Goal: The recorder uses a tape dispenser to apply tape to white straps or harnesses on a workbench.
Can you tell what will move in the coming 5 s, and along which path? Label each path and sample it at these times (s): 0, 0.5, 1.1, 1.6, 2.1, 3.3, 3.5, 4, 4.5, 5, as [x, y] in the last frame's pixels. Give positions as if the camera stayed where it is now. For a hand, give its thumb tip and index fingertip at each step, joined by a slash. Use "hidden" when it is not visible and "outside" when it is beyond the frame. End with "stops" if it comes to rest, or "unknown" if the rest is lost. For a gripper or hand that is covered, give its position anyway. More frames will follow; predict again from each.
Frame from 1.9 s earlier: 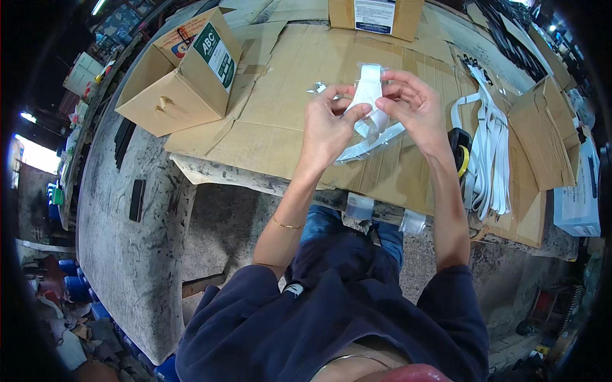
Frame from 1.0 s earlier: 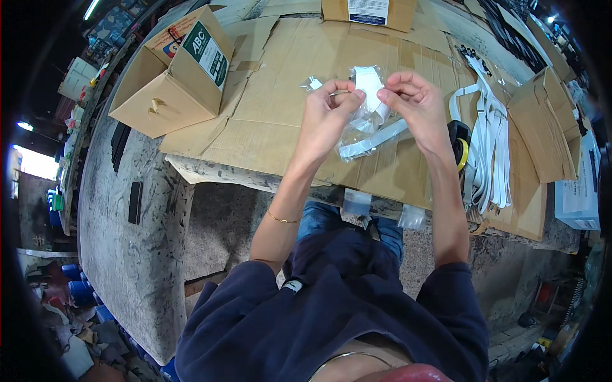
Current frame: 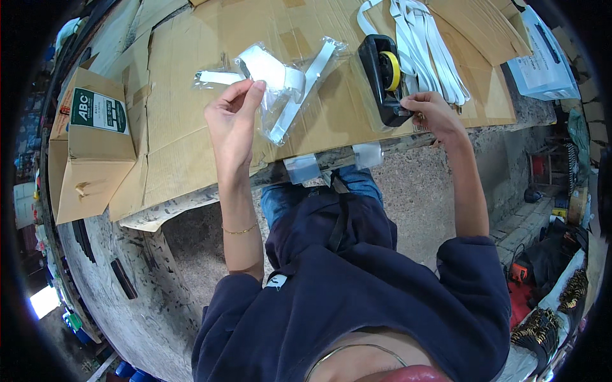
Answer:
white suspenders wrapped in clear plastic: [274, 76] [274, 79] [285, 78] [286, 80] [289, 76] [289, 77] [288, 75] [252, 64] outside outside
small piece of clear tape: [398, 100] [406, 97] [404, 112] [401, 114] [306, 68] hidden hidden hidden hidden hidden
left hand: [261, 84]/[259, 81] [261, 87]/[260, 84] [276, 85]/[273, 82] [278, 87]/[280, 85] [281, 80]/[284, 79] [284, 85]/[288, 86] [290, 82]/[289, 82] [285, 78]/[280, 75] unknown
right hand: [403, 99]/[403, 106] [411, 100]/[409, 100] [409, 122]/[408, 109] [406, 117]/[410, 99] [313, 68]/[305, 71] [296, 70]/[301, 61] [294, 70]/[293, 68] [242, 58]/[232, 17] unknown

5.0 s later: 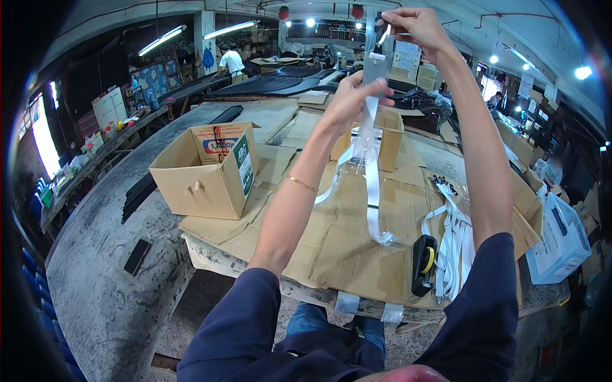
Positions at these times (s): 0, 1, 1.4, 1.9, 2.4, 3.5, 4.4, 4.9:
white suspenders wrapped in clear plastic: [367, 138] [371, 161] [370, 124] [374, 139] [373, 145] [368, 167] [372, 178] [370, 123]
left hand: [387, 83]/[384, 77] [385, 95]/[386, 91] [380, 114]/[365, 117] [382, 60]/[394, 67] [391, 60]/[396, 70] [385, 95]/[392, 93] [387, 121]/[391, 114] [341, 186]/[381, 158]
right hand: [385, 16]/[380, 21] [382, 54]/[381, 60] [390, 6]/[390, 13] [377, 21]/[378, 31] [384, 16]/[381, 30] [386, 40]/[376, 52] [373, 65]/[366, 70] outside

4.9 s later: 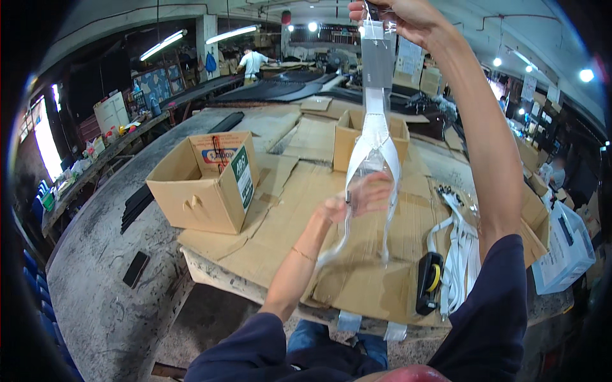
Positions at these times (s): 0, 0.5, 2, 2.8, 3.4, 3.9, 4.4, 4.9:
white suspenders wrapped in clear plastic: [376, 138] [351, 154] [308, 206] [303, 212] [311, 200] stops
white Y-shaped suspenders: hidden hidden hidden hidden [454, 233] [518, 204] [489, 169] [358, 207]
left hand: [344, 207]/[387, 175] [325, 293]/[332, 270] [272, 262]/[268, 250] [317, 209]/[312, 197] [375, 274]/[376, 253] [471, 232]/[473, 212] [456, 233]/[459, 224] [346, 272]/[344, 266]
right hand: outside/[355, 1] [361, 59]/[358, 63] [315, 250]/[321, 244] [354, 254]/[353, 243] [455, 218]/[462, 213] [531, 171]/[526, 162] [511, 76]/[503, 66] [370, 243]/[386, 240]

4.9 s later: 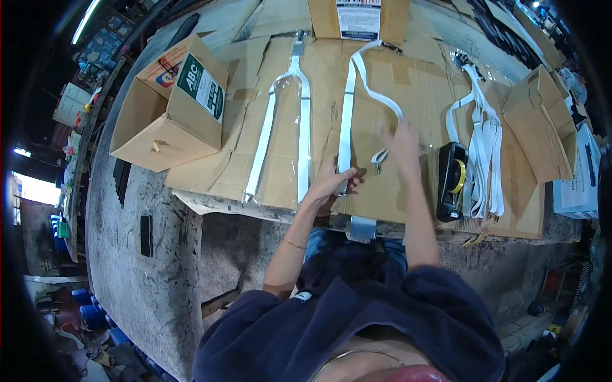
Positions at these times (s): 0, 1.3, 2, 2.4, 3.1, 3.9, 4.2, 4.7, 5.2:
white Y-shaped suspenders: [359, 81] [388, 95] stops
long clear plastic sleeve: hidden [392, 230] [381, 248] [370, 267] [317, 263] [321, 255] [331, 243] [320, 249] [298, 248]
left hand: [354, 168]/[352, 159] [346, 233]/[345, 229] [353, 211]/[357, 197] [330, 218]/[343, 208] [311, 240]/[307, 231] [317, 236]/[308, 237] [330, 231]/[320, 219] [310, 236]/[299, 238] [289, 242]/[288, 235]
right hand: [380, 128]/[399, 122] [380, 227]/[379, 223] unknown

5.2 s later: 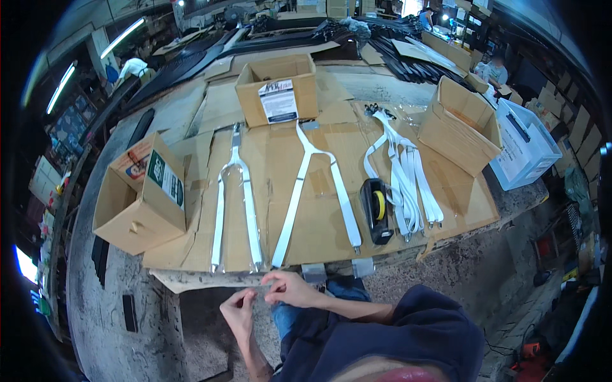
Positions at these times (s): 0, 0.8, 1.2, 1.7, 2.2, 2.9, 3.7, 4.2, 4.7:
long clear plastic sleeve: [261, 298] [254, 283] [273, 298] [234, 347] [237, 348] [268, 306] [278, 298] [285, 298] [281, 290]
left hand: [253, 294]/[251, 289] [231, 261]/[220, 266] [270, 269]/[270, 265] [80, 353]/[80, 349] [148, 370]/[161, 371] [265, 296]/[259, 285] [258, 278]/[235, 269] [282, 285]/[280, 286] [277, 278]/[275, 279]
right hand: [270, 297]/[264, 284] [266, 282]/[264, 267] [280, 290]/[275, 274] [334, 303]/[333, 301] [301, 281]/[296, 276] [271, 294]/[267, 274] [288, 295]/[286, 273] [286, 257]/[297, 254] [289, 240]/[289, 243]

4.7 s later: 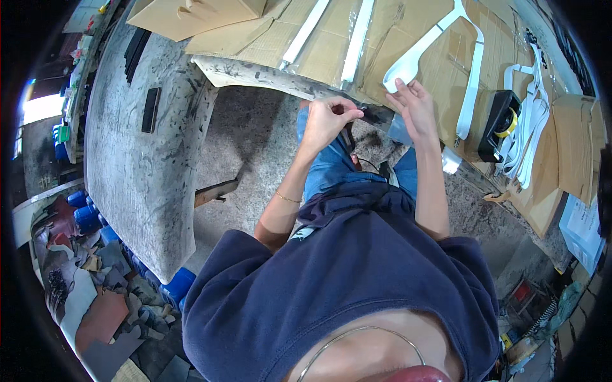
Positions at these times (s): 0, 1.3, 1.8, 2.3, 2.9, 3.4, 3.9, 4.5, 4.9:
white Y-shaped suspenders: [453, 25] [452, 29] [449, 26] [450, 25] [434, 24] [432, 28] [429, 30] [424, 28] [425, 34]
long clear plastic sleeve: [354, 129] [376, 131] [377, 128] [377, 104] [383, 97] [390, 84] [388, 82] [389, 76] [393, 80]
left hand: [357, 114]/[353, 113] [383, 115]/[379, 113] [395, 102]/[389, 85] [413, 63]/[389, 47] [415, 59]/[410, 60] [420, 40]/[416, 42] [427, 37]/[424, 40] [424, 23]/[422, 27] [432, 17]/[426, 24]
right hand: [396, 80]/[393, 83] [399, 96]/[397, 85] [408, 81]/[404, 82] [417, 59]/[410, 64] [424, 44]/[420, 47] [432, 27]/[431, 28] [436, 25]/[434, 27] [431, 4]/[426, 7] [431, 8]/[429, 10]

